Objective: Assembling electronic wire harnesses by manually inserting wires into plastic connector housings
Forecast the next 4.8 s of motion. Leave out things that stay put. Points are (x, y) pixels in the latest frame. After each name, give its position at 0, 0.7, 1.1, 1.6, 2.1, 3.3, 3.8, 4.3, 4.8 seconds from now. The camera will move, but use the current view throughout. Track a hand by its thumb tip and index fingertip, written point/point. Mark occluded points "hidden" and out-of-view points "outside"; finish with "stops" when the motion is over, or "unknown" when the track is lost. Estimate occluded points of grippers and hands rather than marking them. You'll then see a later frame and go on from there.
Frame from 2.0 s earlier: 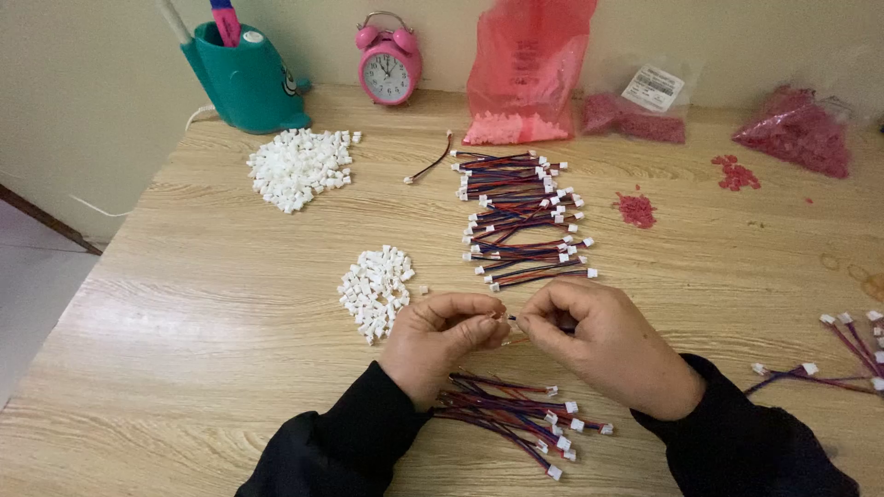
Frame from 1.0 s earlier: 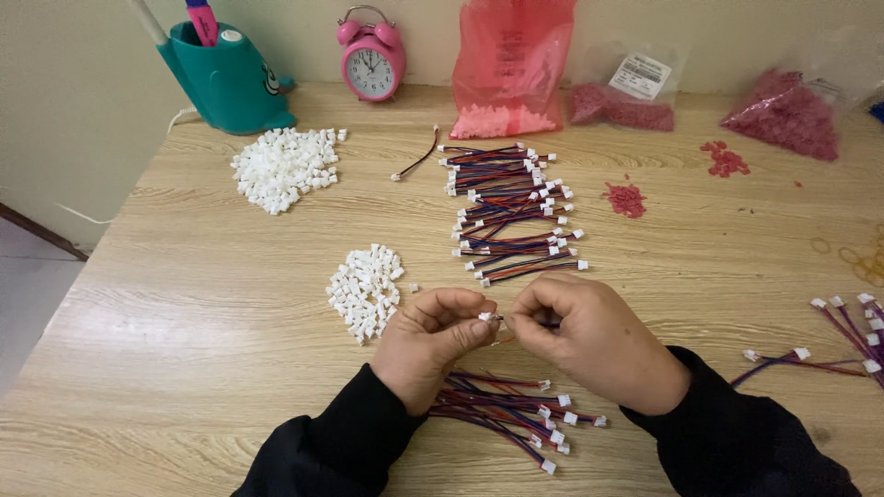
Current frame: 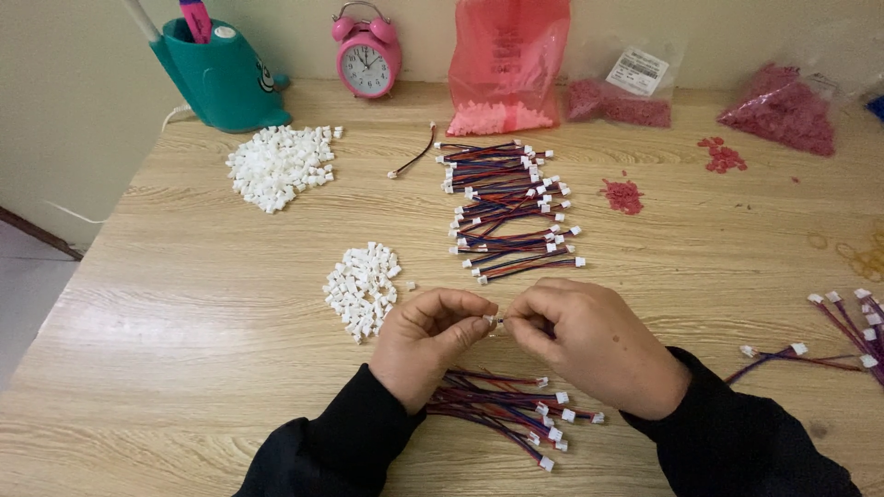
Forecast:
small white connector housing: (490, 320) (487, 315) (489, 315) (487, 316) (488, 313) hidden hidden (476, 307) (482, 314)
left hand: (488, 324)/(486, 311) (483, 321)/(489, 307) (485, 320)/(489, 308) (481, 318)/(483, 307) (484, 317)/(485, 317) (480, 314)/(481, 322) (477, 310)/(478, 318) (465, 307)/(472, 296) (471, 312)/(480, 305)

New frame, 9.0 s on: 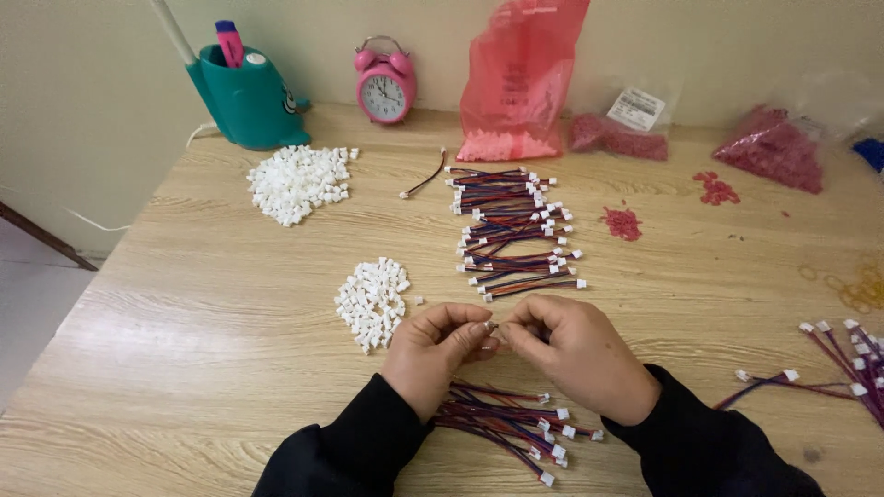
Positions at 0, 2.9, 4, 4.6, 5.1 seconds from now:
left hand: (483, 329)/(486, 318) (480, 337)/(483, 336) (499, 324)/(503, 318) stops
right hand: (507, 331)/(520, 346) (495, 341)/(492, 351) (511, 330)/(512, 338) (516, 327)/(523, 339) (513, 326)/(516, 337)

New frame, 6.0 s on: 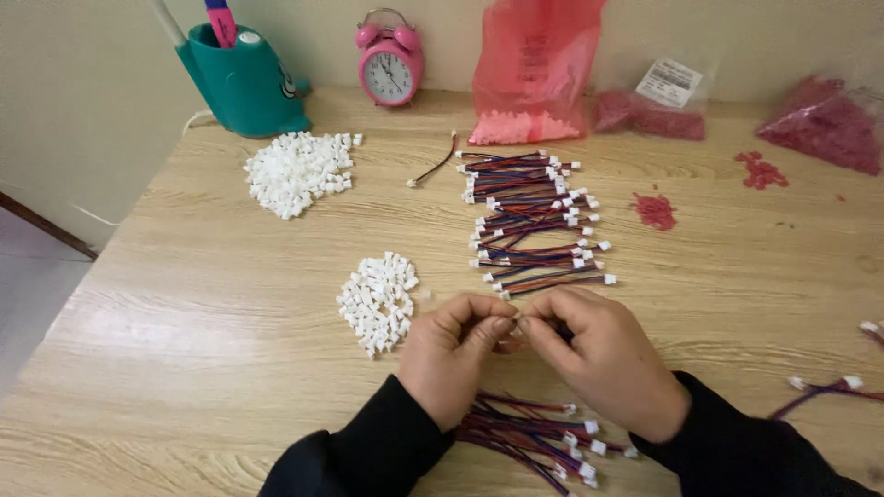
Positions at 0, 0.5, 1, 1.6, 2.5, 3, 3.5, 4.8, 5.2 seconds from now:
short multicolored wire harness: (519, 323) (515, 325) (516, 324) (515, 315) (515, 314) (518, 317) (514, 309) (554, 291) (554, 291)
short multicolored wire harness: hidden hidden hidden hidden hidden hidden hidden (524, 395) (577, 366)
left hand: (507, 322)/(510, 317) (501, 321)/(506, 315) (504, 320)/(507, 314) (493, 315)/(497, 309) (491, 313)/(497, 305) (496, 316)/(501, 307) (491, 307)/(495, 297) (431, 294)/(431, 290) (574, 378)/(565, 375)
right hand: (523, 321)/(525, 334) (523, 325)/(524, 338) (526, 323)/(520, 328) (527, 327)/(522, 311) (528, 320)/(541, 334) (529, 320)/(540, 335) (519, 320)/(527, 314) (557, 403)/(562, 399) (586, 376)/(580, 375)

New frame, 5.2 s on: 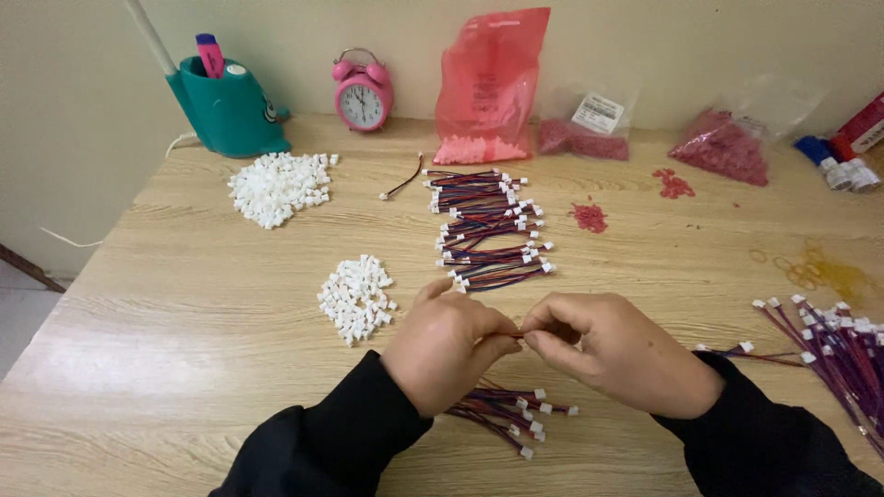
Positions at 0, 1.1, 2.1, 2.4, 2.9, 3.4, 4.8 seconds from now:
short multicolored wire harness: (522, 335) (491, 314) (480, 314) (480, 317) (476, 323) (470, 334) (463, 337)
left hand: (520, 346)/(514, 345) (464, 320)/(465, 307) (462, 312)/(463, 320) (468, 319)/(466, 317) (465, 318)/(466, 328) (453, 340)/(456, 356) (450, 336)/(456, 344)
right hand: (529, 342)/(525, 343) (496, 310)/(495, 318) (485, 317)/(490, 326) (487, 321)/(492, 332) (484, 325)/(488, 335) (478, 323)/(478, 331) (473, 337)/(469, 344)

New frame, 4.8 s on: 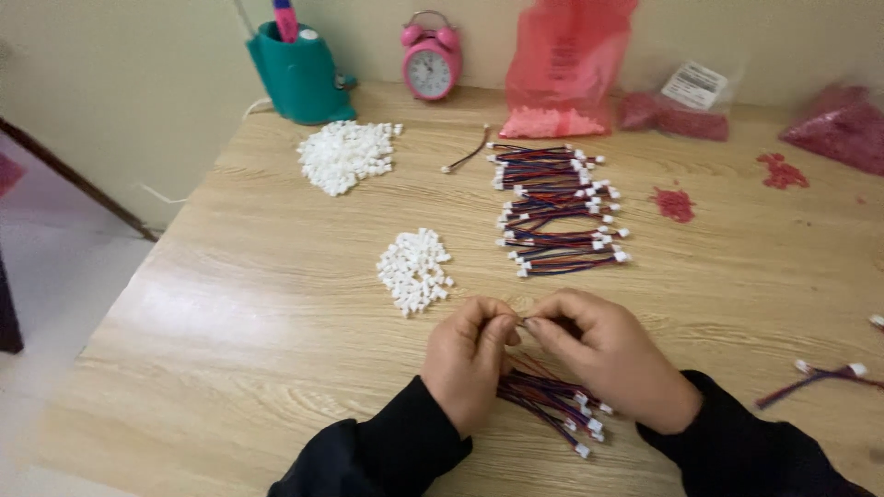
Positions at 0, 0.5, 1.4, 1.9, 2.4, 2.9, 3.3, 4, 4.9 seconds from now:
short multicolored wire harness: (522, 322) (519, 326) (539, 314) (549, 279) (537, 293) (537, 290) (534, 290) (536, 292) (539, 298)
small white connector housing: hidden hidden hidden (519, 271) (507, 277) (512, 282) (518, 285) (520, 291) (525, 296)
left hand: (508, 320)/(514, 329) (508, 327)/(505, 320) (474, 279)/(467, 284) (513, 272)/(517, 274) (502, 276)/(513, 268) (508, 286)/(516, 273) (512, 288)/(519, 277) (514, 292)/(521, 282) (521, 296)/(526, 285)
right hand: (533, 323)/(528, 330) (526, 333)/(521, 338) (539, 316)/(538, 326) (550, 285)/(551, 295) (544, 295)/(536, 298) (541, 290)/(532, 293) (539, 291)/(535, 295) (539, 293)/(534, 297) (545, 298)/(544, 301)

